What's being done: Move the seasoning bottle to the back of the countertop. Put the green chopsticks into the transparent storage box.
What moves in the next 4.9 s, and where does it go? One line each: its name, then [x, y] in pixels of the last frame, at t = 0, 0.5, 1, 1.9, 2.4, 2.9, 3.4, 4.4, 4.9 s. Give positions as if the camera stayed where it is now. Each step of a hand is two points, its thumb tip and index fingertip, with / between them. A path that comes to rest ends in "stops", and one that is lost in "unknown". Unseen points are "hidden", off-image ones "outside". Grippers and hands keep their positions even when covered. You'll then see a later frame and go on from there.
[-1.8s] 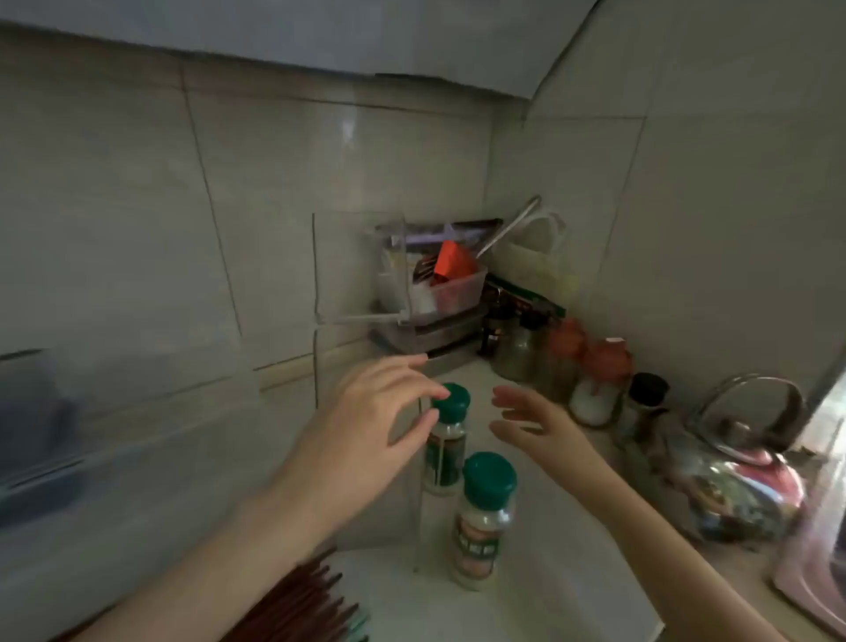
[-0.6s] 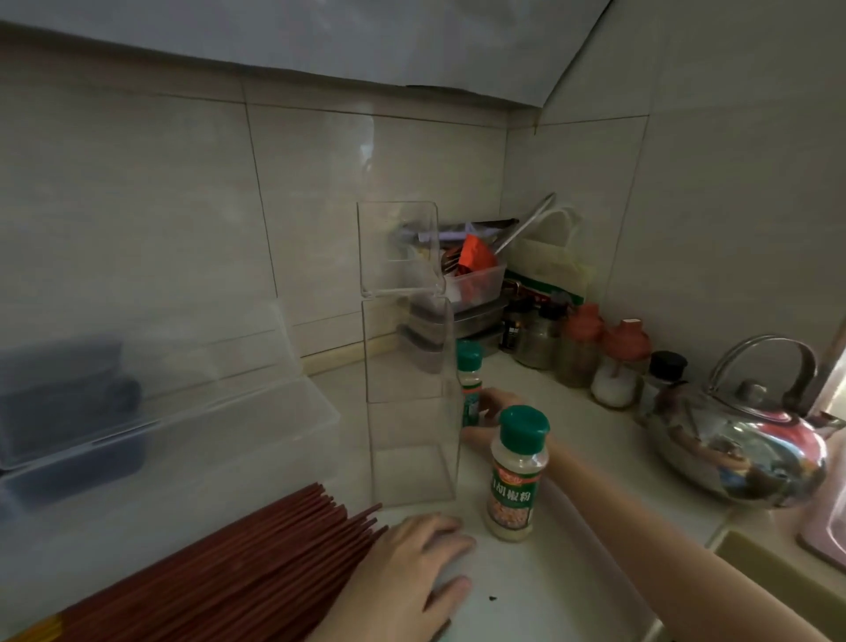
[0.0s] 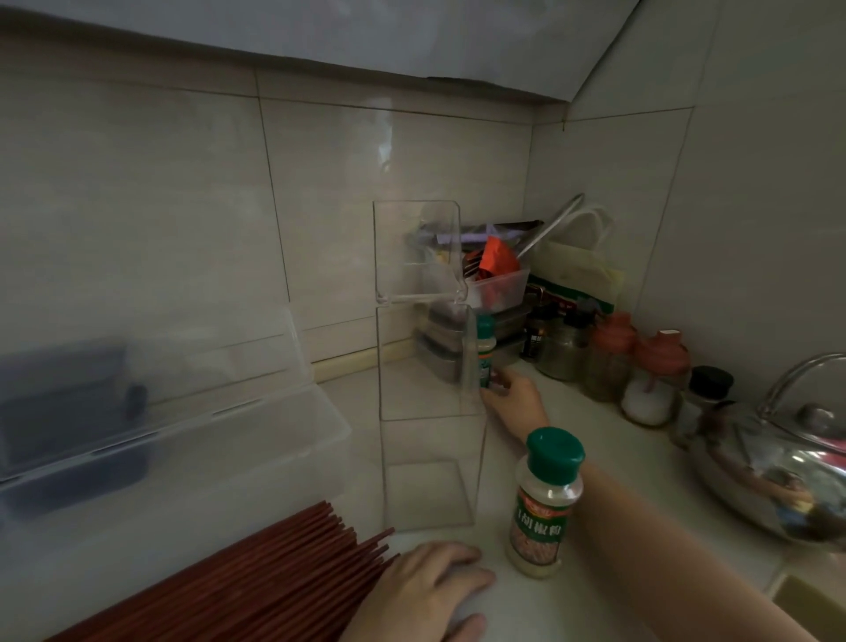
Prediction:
green-capped seasoning bottle with orange and green label: [545, 503] [544, 498] [515, 355] [507, 346] stops
green chopstick: hidden hidden hidden hidden hidden hidden hidden [39, 443] [386, 379]
left hand: [494, 633]/[500, 574] [500, 617]/[506, 585] [494, 632]/[502, 578] [497, 632]/[504, 576] [485, 586]/[502, 565] outside outside outside outside
right hand: [474, 390]/[489, 372] [518, 557]/[529, 487] [506, 381]/[526, 370] [477, 388]/[517, 358] [498, 552]/[489, 531] outside outside [118, 417]/[104, 417] [385, 347]/[389, 353]

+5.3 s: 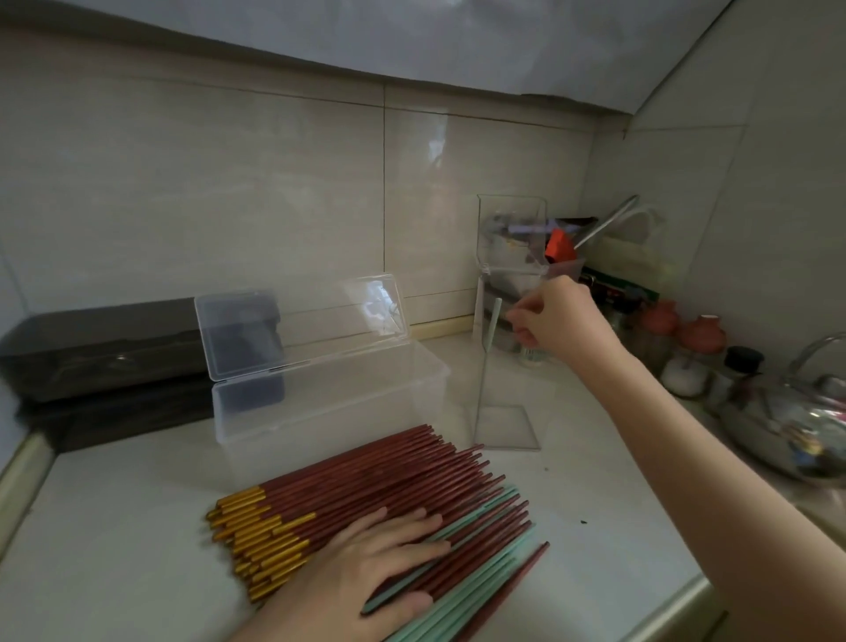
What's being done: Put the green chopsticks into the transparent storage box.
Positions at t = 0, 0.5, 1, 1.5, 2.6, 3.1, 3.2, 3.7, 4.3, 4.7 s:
green chopstick: [485, 364] [512, 370] [512, 370] [512, 370] hidden hidden hidden hidden hidden hidden
green chopstick: hidden hidden [437, 614] [561, 241] [516, 369] hidden hidden hidden hidden hidden
green chopstick: hidden hidden hidden hidden hidden hidden hidden [452, 603] [490, 459] [587, 274]
right hand: [514, 312]/[513, 320] [480, 617]/[459, 616] [448, 603]/[456, 627] [555, 247]/[559, 236] unknown

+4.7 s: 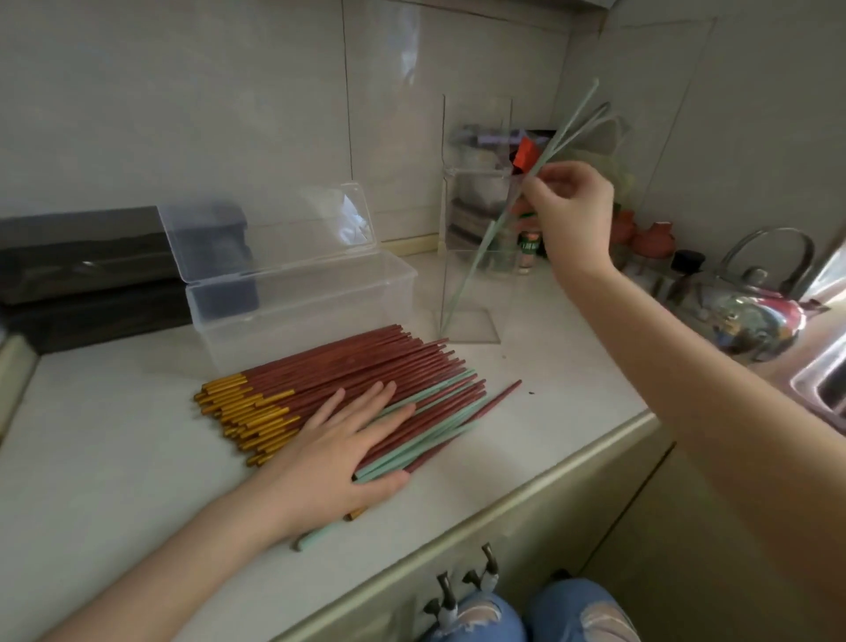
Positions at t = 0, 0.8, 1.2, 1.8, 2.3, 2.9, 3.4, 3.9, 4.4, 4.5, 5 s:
green chopstick: [539, 161] [472, 266] hidden hidden hidden hidden hidden hidden hidden hidden hidden
green chopstick: hidden hidden hidden [404, 450] [400, 451] [490, 196] [465, 280] hidden hidden hidden hidden
green chopstick: hidden hidden hidden hidden hidden hidden hidden [400, 456] [427, 360] [463, 244] [470, 242]
right hand: [533, 187]/[532, 183] [488, 207]/[492, 205] [430, 379]/[421, 377] [420, 436]/[427, 434] [429, 435]/[435, 438] [483, 210]/[496, 199] [483, 227]/[474, 218] [419, 436]/[417, 434] [440, 357]/[437, 355] [469, 251]/[464, 243] [484, 203]/[494, 198]

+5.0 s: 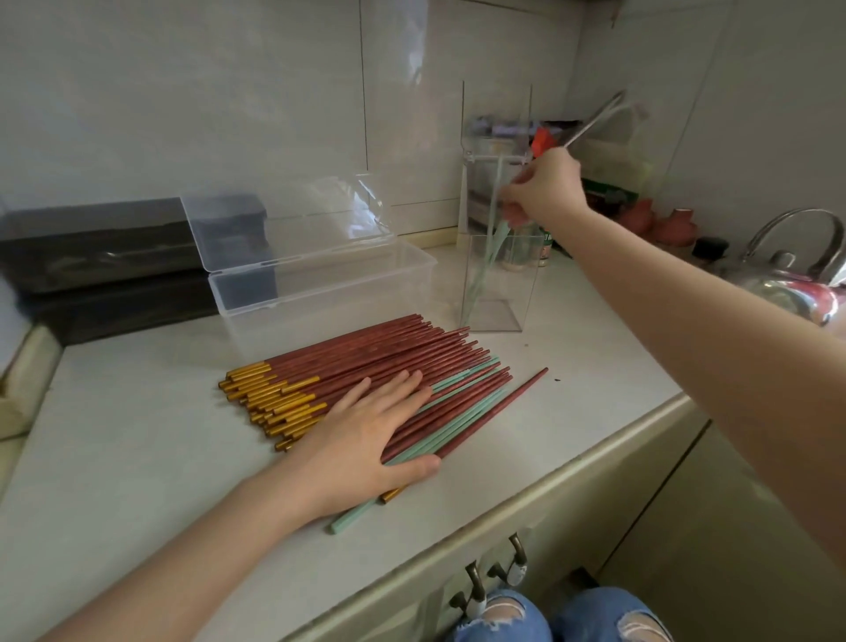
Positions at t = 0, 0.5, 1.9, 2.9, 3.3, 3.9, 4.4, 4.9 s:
green chopstick: [492, 228] [490, 269] stops
green chopstick: hidden [411, 454] [440, 376] [477, 259] hidden hidden hidden hidden
green chopstick: hidden hidden hidden hidden hidden hidden [434, 434] [500, 210]
right hand: [505, 189]/[515, 184] [436, 390]/[430, 386] [472, 339]/[469, 338] [508, 201]/[509, 198] [440, 387]/[431, 386] [456, 416]/[454, 418] [465, 419]/[469, 423] [502, 239]/[499, 228]

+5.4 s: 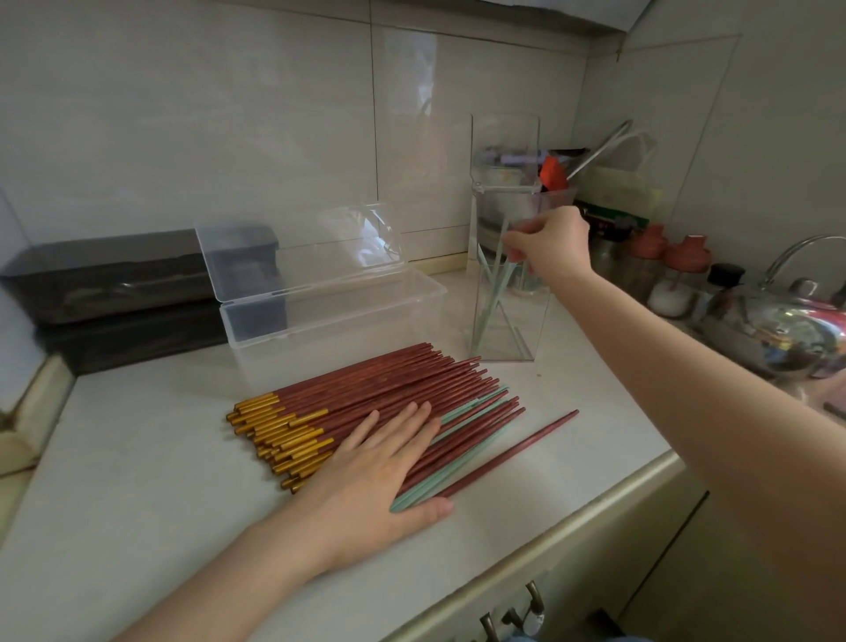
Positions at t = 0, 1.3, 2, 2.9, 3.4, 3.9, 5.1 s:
green chopstick: hidden [446, 470] [542, 182] hidden hidden hidden hidden
green chopstick: hidden hidden hidden [448, 458] [450, 458] [453, 454] [541, 183]
right hand: [509, 235]/[512, 238] [463, 451]/[466, 456] [541, 190]/[540, 186] [468, 437]/[459, 437] [469, 444]/[474, 450] [482, 428]/[473, 438] [525, 220]/[527, 209]

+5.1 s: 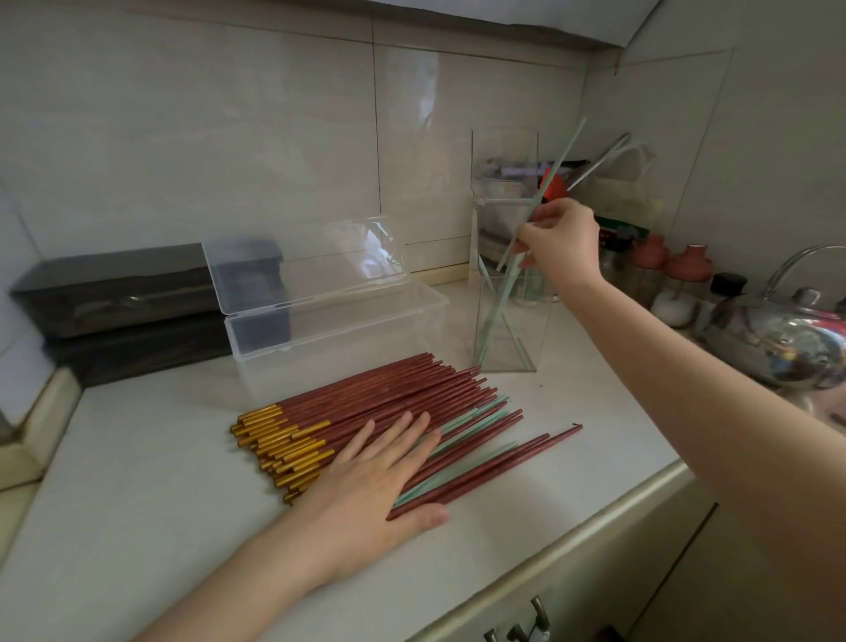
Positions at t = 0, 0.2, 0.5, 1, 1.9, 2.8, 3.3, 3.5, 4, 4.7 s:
green chopstick: [541, 196] [512, 235] [501, 300] hidden hidden hidden hidden hidden hidden hidden
pair of green chopsticks: hidden hidden hidden [452, 430] [452, 430] [456, 429] [575, 192] [526, 240] [507, 294] [507, 294]
left hand: [452, 506]/[447, 417] [454, 508]/[448, 417] [453, 506]/[448, 415] [460, 497]/[456, 455] [465, 500]/[449, 489] [466, 503]/[443, 441] [459, 489]/[440, 461] [460, 495]/[438, 477] [461, 497]/[445, 470] [452, 489]/[419, 401]
right hand: [525, 232]/[527, 221] [506, 254]/[508, 255] [523, 249]/[518, 247] [479, 381]/[469, 374] [458, 462]/[451, 462] [483, 440]/[489, 442] [556, 213]/[561, 206] [524, 249]/[522, 251] [484, 317]/[471, 307] [443, 423]/[440, 425]

